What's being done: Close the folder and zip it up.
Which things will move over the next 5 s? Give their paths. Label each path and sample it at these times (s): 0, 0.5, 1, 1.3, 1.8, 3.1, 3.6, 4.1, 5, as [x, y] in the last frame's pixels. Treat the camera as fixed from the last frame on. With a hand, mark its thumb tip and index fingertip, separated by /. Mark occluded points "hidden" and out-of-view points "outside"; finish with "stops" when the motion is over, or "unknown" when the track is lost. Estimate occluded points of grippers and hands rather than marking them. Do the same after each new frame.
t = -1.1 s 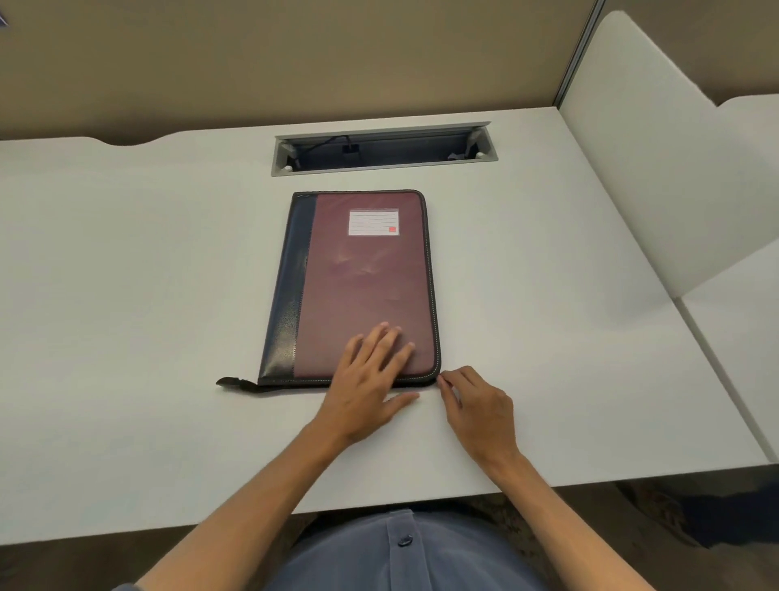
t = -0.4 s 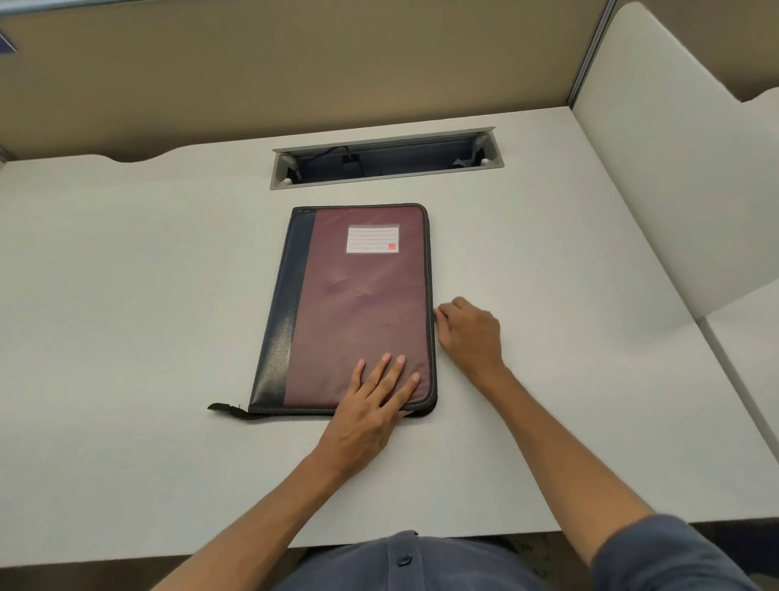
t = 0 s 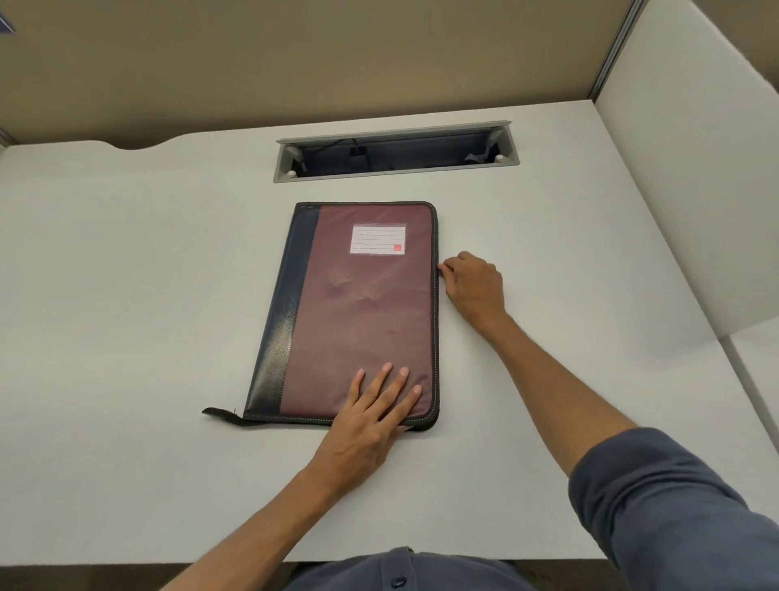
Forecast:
left hand: [401, 422]/[414, 388] [409, 429]/[417, 390] [431, 255]/[419, 249] [446, 209]/[435, 207] [439, 209]/[441, 202] [403, 191]/[400, 195] [390, 197]/[382, 195] [351, 193]/[344, 189] [342, 194]/[334, 191]
right hand: [445, 263]/[450, 275] [445, 217]/[448, 229] [446, 218]/[443, 221] [448, 215]/[442, 215] [421, 227]/[427, 239] [434, 199]/[429, 215] stops

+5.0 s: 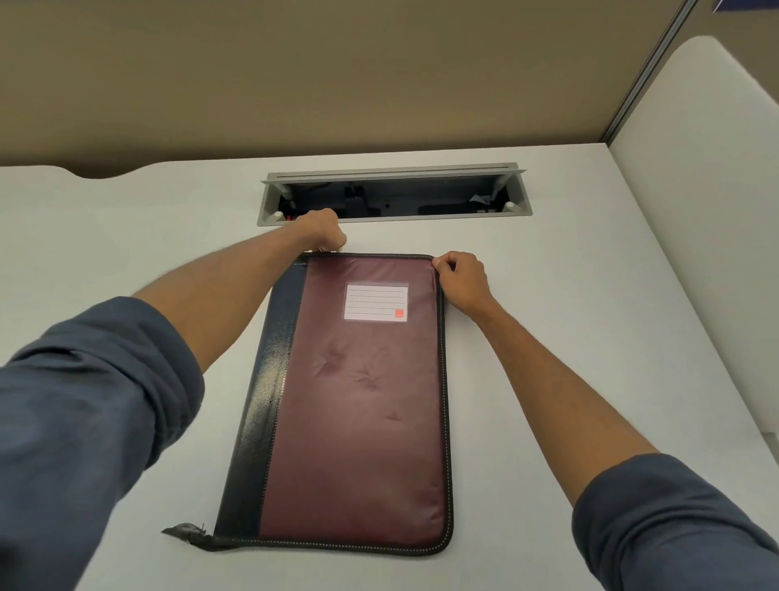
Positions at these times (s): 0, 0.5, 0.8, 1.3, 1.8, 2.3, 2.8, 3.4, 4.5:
left hand: [335, 244]/[327, 242] [351, 245]/[344, 245] [333, 242]/[327, 240] [332, 249]/[324, 255] [324, 265]/[319, 270] [316, 262]/[311, 266] [346, 256]/[343, 259] [290, 253]/[285, 249] [303, 377]/[270, 330]
right hand: [438, 258]/[434, 272] [438, 258]/[432, 271] [438, 259]/[434, 271] [425, 250]/[429, 256] [352, 262]/[361, 262] [354, 264]/[361, 264] [351, 263]/[357, 262] [360, 261]/[367, 259] [385, 367]/[420, 321]

